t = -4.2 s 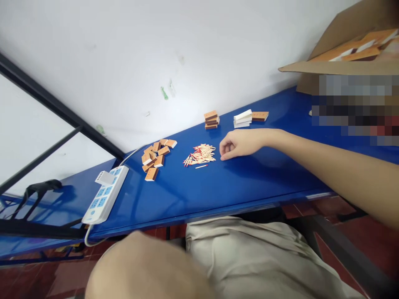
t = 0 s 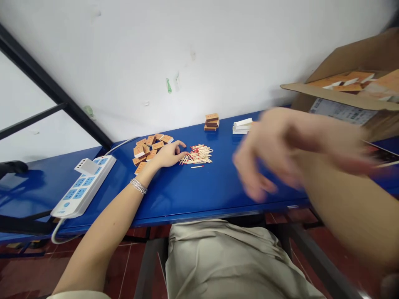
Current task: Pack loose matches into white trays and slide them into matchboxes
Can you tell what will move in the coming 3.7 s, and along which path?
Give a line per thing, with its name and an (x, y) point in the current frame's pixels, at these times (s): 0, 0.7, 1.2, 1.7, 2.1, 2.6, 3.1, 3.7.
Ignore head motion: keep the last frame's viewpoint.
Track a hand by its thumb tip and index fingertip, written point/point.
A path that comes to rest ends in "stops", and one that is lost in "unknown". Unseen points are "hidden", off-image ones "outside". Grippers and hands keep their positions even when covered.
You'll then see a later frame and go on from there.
left hand: (186, 154)/(185, 149) (189, 156)/(188, 157) (187, 157)/(187, 157) (187, 157)/(188, 157) (187, 157)/(187, 157) (187, 157)/(187, 157) (185, 156)/(186, 156) (195, 170)/(195, 171)
right hand: (224, 159)/(227, 157) (202, 147)/(204, 146) (205, 160)/(202, 157) (205, 159)/(203, 158) (204, 160)/(203, 157) (205, 158)/(203, 155) (205, 154)/(203, 153) (210, 156)/(203, 154)

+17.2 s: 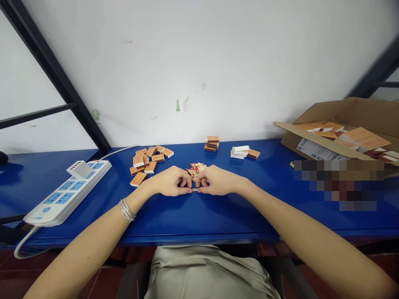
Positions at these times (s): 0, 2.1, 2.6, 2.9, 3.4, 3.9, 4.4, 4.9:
right hand: (201, 190)/(199, 190) (207, 182)/(204, 186) (205, 183)/(202, 187) (206, 182)/(202, 185) (199, 191)/(199, 190) (205, 182)/(204, 184) (205, 178)/(204, 182) (200, 179)/(196, 185)

